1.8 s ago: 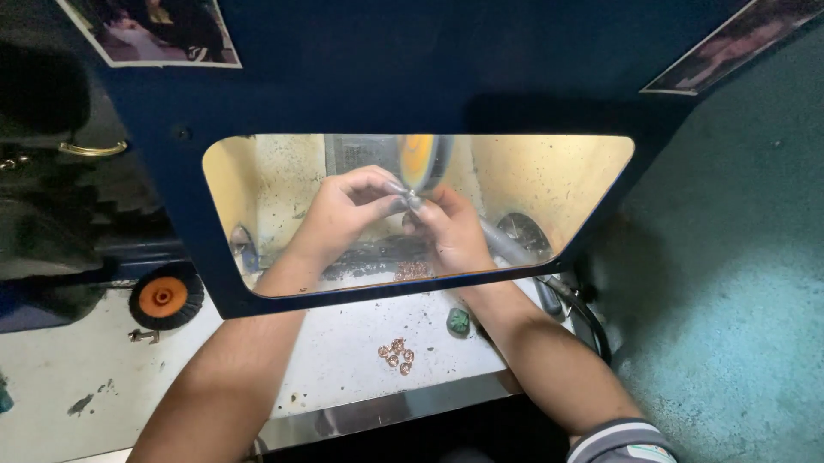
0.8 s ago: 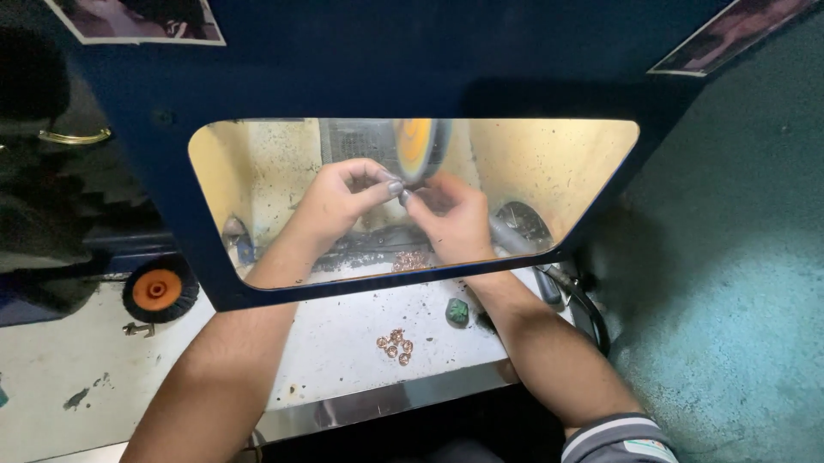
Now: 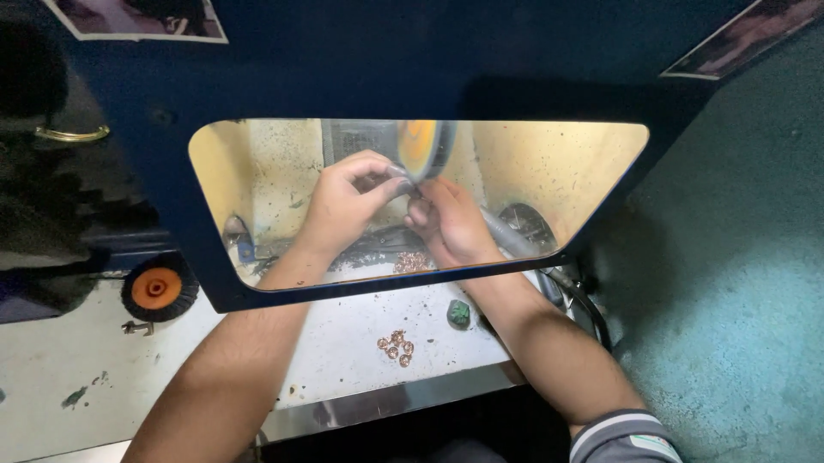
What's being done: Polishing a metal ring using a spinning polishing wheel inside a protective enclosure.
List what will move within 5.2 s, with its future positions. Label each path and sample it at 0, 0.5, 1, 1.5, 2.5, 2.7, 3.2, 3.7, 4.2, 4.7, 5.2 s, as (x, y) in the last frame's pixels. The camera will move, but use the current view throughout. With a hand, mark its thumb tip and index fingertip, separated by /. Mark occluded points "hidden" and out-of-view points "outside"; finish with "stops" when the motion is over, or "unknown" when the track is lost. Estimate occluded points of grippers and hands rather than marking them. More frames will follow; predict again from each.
small rose-gold ring: (413, 184) (408, 183) (409, 201) (411, 186) (414, 187) (409, 183) (410, 197) (412, 185) stops
left hand: (406, 177)/(408, 175) (400, 176)/(404, 173) (406, 203)/(412, 189) (403, 182)/(406, 171) (409, 187)/(408, 180) (407, 186)/(408, 176) (405, 201)/(409, 189) (410, 186)/(409, 180) (408, 186)/(409, 181) (403, 189)/(405, 187) (401, 185)/(404, 179)
right hand: (418, 186)/(417, 189) (411, 182)/(414, 189) (413, 203)/(415, 208) (415, 195)/(413, 195) (419, 188)/(412, 192) (412, 182)/(403, 186) (414, 204)/(416, 193) (417, 186)/(412, 187) (416, 186)/(411, 187) (411, 192)/(405, 195) (412, 189)/(411, 188)

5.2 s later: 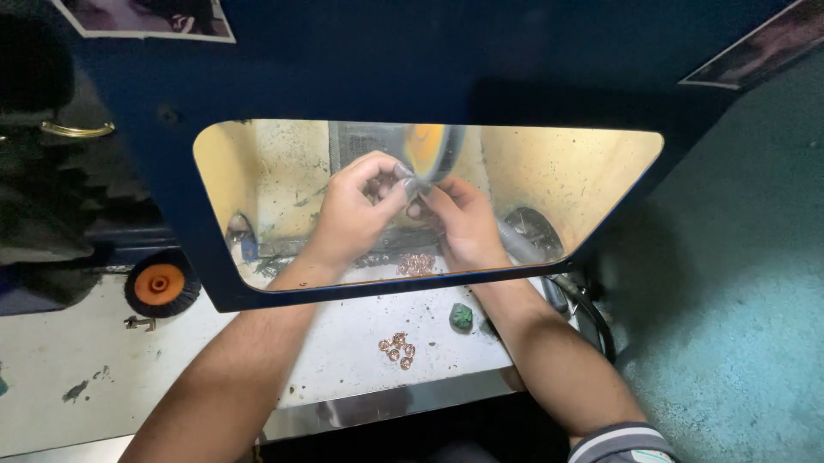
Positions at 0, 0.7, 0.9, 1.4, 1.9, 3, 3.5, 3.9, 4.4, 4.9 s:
left hand: (409, 184)/(412, 178) (412, 188)/(414, 186) (416, 192)/(419, 183) (414, 182)/(417, 183) (418, 184)/(422, 183) (412, 180)/(415, 179) (398, 191)/(401, 185) (358, 158)/(354, 152) (368, 156)/(359, 148) (327, 149)/(328, 143)
right hand: (419, 188)/(419, 187) (420, 195)/(423, 189) (422, 199)/(422, 193) (421, 185)/(417, 188) (427, 183)/(422, 192) (422, 182)/(420, 186) (427, 210)/(420, 208) (477, 160)/(470, 163) (415, 232)/(410, 219) (445, 199)/(450, 179)

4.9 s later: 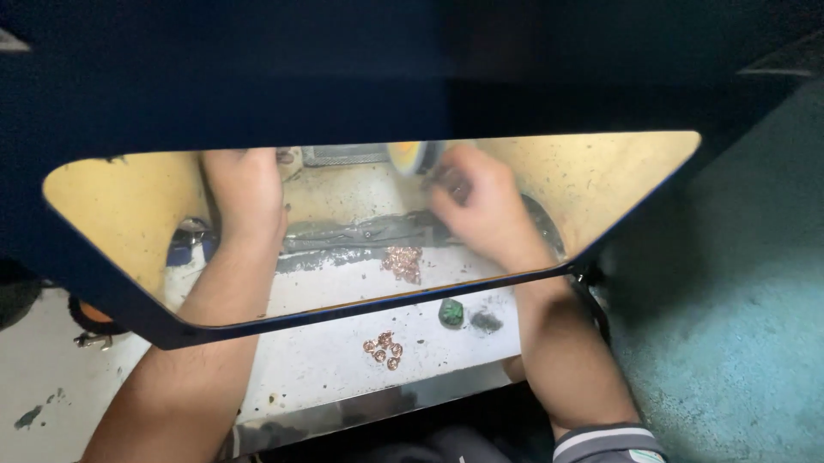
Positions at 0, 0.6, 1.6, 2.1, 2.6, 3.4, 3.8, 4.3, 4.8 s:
left hand: (292, 135)/(293, 128) (272, 164)/(299, 141) (291, 172)/(301, 123) (280, 180)/(290, 165) (276, 196)/(296, 194) (228, 198)/(244, 203) (262, 235)/(282, 232) (271, 272)/(297, 255) (313, 275)/(319, 248)
right hand: (431, 190)/(437, 166) (431, 171)/(434, 160) (430, 174)/(434, 169) (427, 176)/(433, 169) (430, 178)/(431, 173) (413, 208)/(416, 196) (412, 217)/(402, 211) (352, 271)/(352, 271) (342, 280)/(342, 274)

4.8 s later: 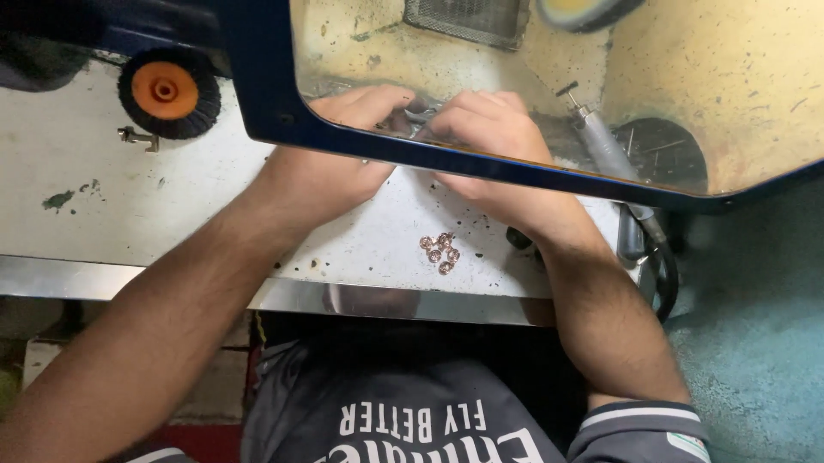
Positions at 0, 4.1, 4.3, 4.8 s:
right hand: (423, 153)/(425, 146) (505, 78)/(504, 78) stops

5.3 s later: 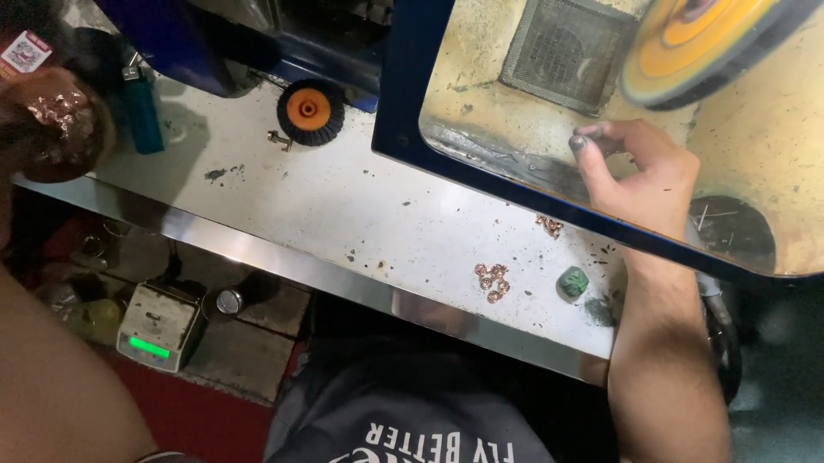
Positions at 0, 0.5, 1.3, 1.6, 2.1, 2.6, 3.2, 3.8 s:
small rose-gold ring: hidden (234, 169) (306, 172) (324, 167) (333, 160) (339, 159) (339, 159) hidden

